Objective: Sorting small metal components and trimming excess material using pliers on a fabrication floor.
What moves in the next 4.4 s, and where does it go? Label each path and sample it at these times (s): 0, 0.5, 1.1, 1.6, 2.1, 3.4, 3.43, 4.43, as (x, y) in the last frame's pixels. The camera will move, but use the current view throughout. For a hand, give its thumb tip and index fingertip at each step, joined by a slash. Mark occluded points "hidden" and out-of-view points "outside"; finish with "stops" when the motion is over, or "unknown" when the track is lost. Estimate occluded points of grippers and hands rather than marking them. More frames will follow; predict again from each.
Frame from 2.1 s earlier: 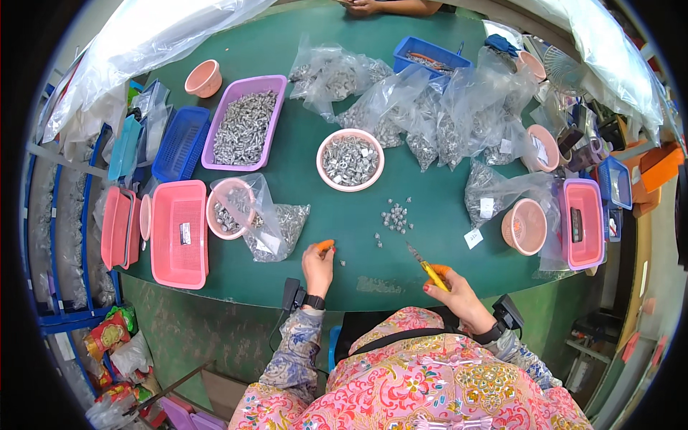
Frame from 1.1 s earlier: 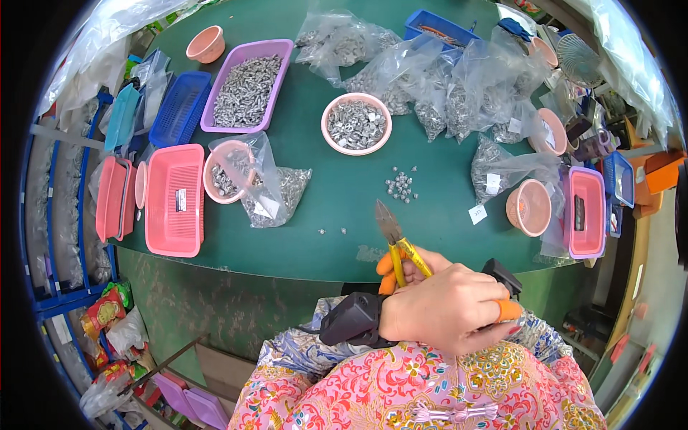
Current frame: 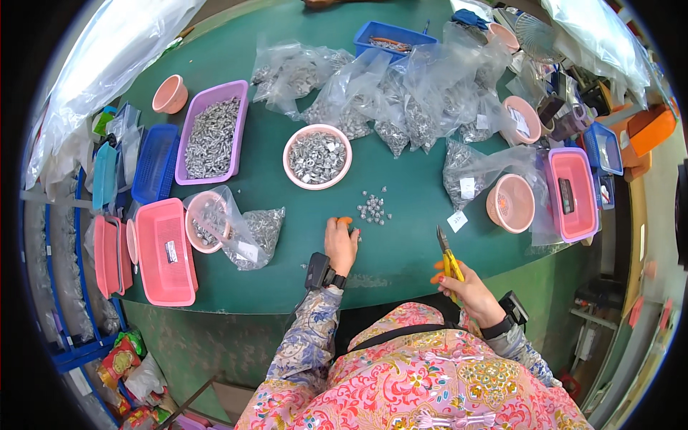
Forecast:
yellow-handled pliers: (449, 259) (446, 257) (441, 255) (446, 291) (449, 265) (431, 275) (434, 276) (441, 270)
left hand: (357, 231)/(349, 221) (357, 225)/(355, 215) (355, 225)/(353, 219) (356, 261)/(354, 253) (364, 257)/(369, 247) (333, 253)/(327, 248) (333, 248)/(327, 242) (367, 241)/(373, 231)
right hand: (441, 279)/(438, 265) (439, 276)/(436, 264) (434, 273)/(432, 261) (439, 315)/(436, 295) (441, 284)/(445, 267) (432, 293)/(439, 268) (434, 293)/(441, 269) (438, 288)/(447, 266)

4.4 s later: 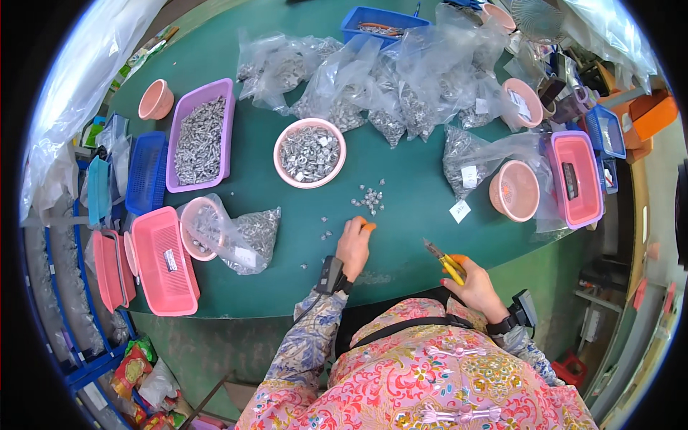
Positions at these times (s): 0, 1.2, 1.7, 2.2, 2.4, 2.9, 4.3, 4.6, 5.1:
yellow-handled pliers: (445, 262) (416, 270) (404, 277) (405, 277) (406, 278) (405, 272) stops
left hand: (366, 236)/(372, 225) (360, 260)/(362, 249) (370, 268)/(363, 257) (372, 272)/(366, 256) (372, 273)/(367, 256) (369, 263)/(373, 250) (362, 260)/(373, 250) stops
right hand: (443, 281)/(451, 258) (419, 296)/(420, 266) (415, 299)/(415, 270) (413, 299)/(414, 271) (412, 301)/(412, 270) (411, 293)/(413, 263) (412, 294)/(413, 264) (409, 300)/(412, 268) (409, 294)/(412, 262)

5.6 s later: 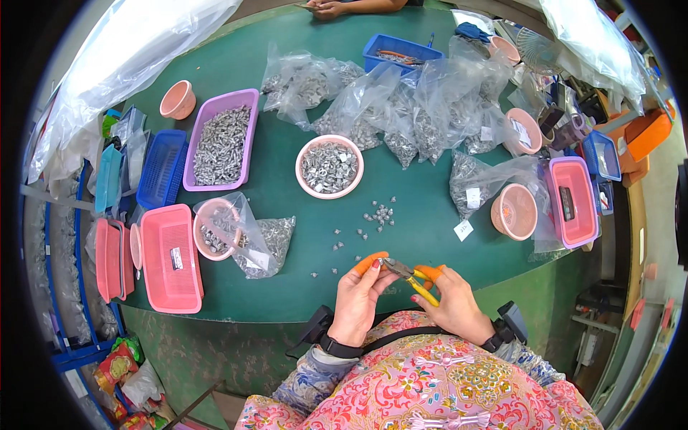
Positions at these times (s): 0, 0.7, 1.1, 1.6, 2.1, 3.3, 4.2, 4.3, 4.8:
yellow-handled pliers: (411, 276) (411, 278) (410, 276) (410, 288) (411, 289) (413, 288) (417, 293) (417, 292) (411, 288)
small silver metal component: (380, 260) (379, 262) (379, 263) (380, 261) (379, 262) (380, 267) (379, 276) stops
left hand: (374, 263)/(386, 254) (374, 263)/(385, 258) (374, 264)/(382, 256) (378, 267)/(372, 247) (377, 268)/(348, 237) (376, 268)/(382, 265) (394, 284)/(384, 270) (394, 284)/(384, 270) (390, 285)/(378, 275)
right hand: (417, 299)/(421, 270) (419, 298)/(420, 269) (418, 298)/(421, 267) (418, 301)/(399, 294) (418, 303)/(400, 297) (414, 309)/(404, 290) (413, 309)/(412, 283) (414, 309)/(412, 283) (417, 305)/(413, 275)

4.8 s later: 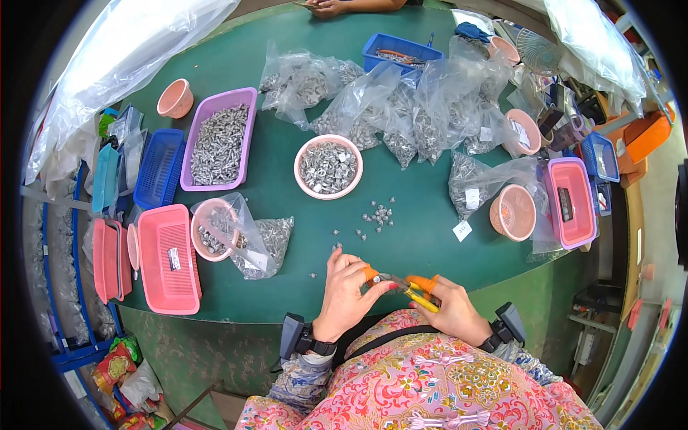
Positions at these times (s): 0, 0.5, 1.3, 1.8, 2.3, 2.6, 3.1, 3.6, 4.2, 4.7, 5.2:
yellow-handled pliers: (411, 289) (420, 281) (445, 274) (471, 272) (455, 264) (429, 267) (433, 260) (440, 265) (457, 263) (453, 261) (449, 263)
left hand: (390, 287)/(378, 277) (379, 280)/(379, 271) (343, 250)/(338, 237) (344, 243)/(344, 235) (354, 233)/(353, 227) (338, 228)/(341, 221) (348, 239)/(350, 232) (376, 229)/(375, 215) (377, 220)/(377, 216) (347, 236)/(342, 233) (375, 232)/(373, 223)
right hand: (416, 306)/(413, 276) (419, 303)/(415, 276) (439, 292)/(442, 271) (467, 289)/(467, 269) (450, 281)/(450, 263) (426, 282)/(425, 263) (427, 278)/(430, 260) (433, 281)/(436, 263) (448, 277)/(449, 262) (447, 277)/(446, 262) (442, 278)/(441, 261)

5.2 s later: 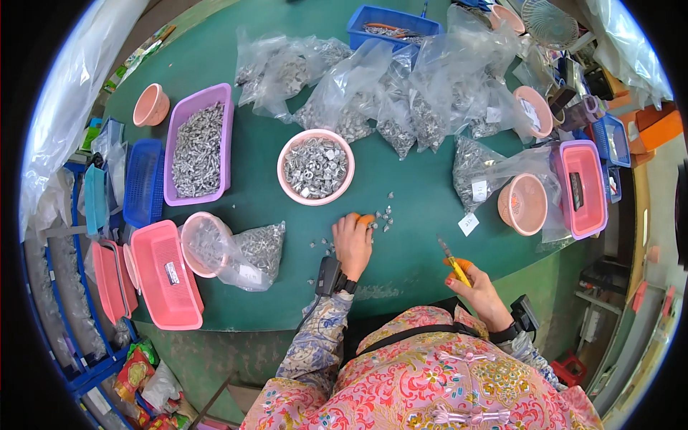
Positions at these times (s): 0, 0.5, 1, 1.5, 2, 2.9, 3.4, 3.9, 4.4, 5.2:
yellow-handled pliers: (455, 264) (455, 266) (463, 266) (472, 266) (442, 255) (438, 258) (439, 260) stops
small silver metal component: hidden hidden hidden (390, 201) (401, 227) (407, 232) (407, 242) (393, 252) hidden hidden
left hand: (374, 229)/(371, 220) (381, 222)/(376, 211) (372, 215)/(365, 208) (388, 202)/(388, 198) (397, 229)/(401, 219) (408, 237)/(411, 228) (412, 248)/(408, 241) (399, 257)/(396, 252) (367, 216)/(365, 204) (370, 219)/(368, 209)
right hand: (447, 282)/(446, 261) (447, 283)/(447, 263) (457, 284)/(456, 265) (464, 283)/(464, 264) (446, 275)/(430, 258) (437, 282)/(428, 258) (439, 279)/(440, 249) (440, 290)/(441, 258) (441, 287)/(445, 257) (439, 282)/(444, 254)

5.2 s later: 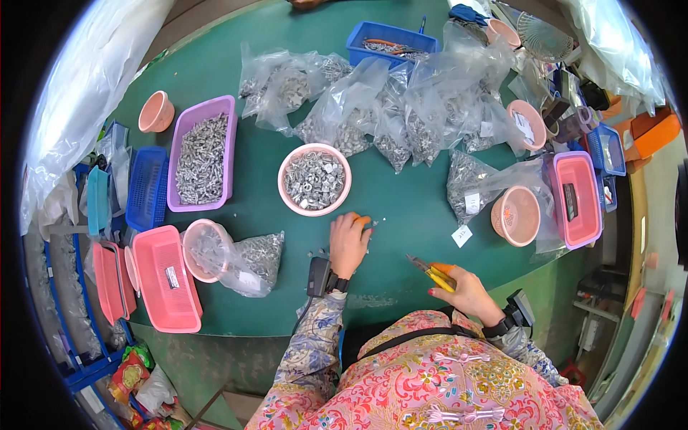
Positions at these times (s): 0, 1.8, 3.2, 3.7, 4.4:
yellow-handled pliers: (433, 274) (430, 272) (424, 268) (418, 271) (428, 271)
left hand: (367, 231)/(365, 221) (374, 230)/(372, 221) (318, 267)/(317, 261) (340, 288)/(335, 282) (307, 303)/(295, 295)
right hand: (432, 292)/(437, 265) (430, 291)/(433, 265) (425, 289)/(425, 262) (423, 291)/(420, 263) (431, 291)/(430, 264)

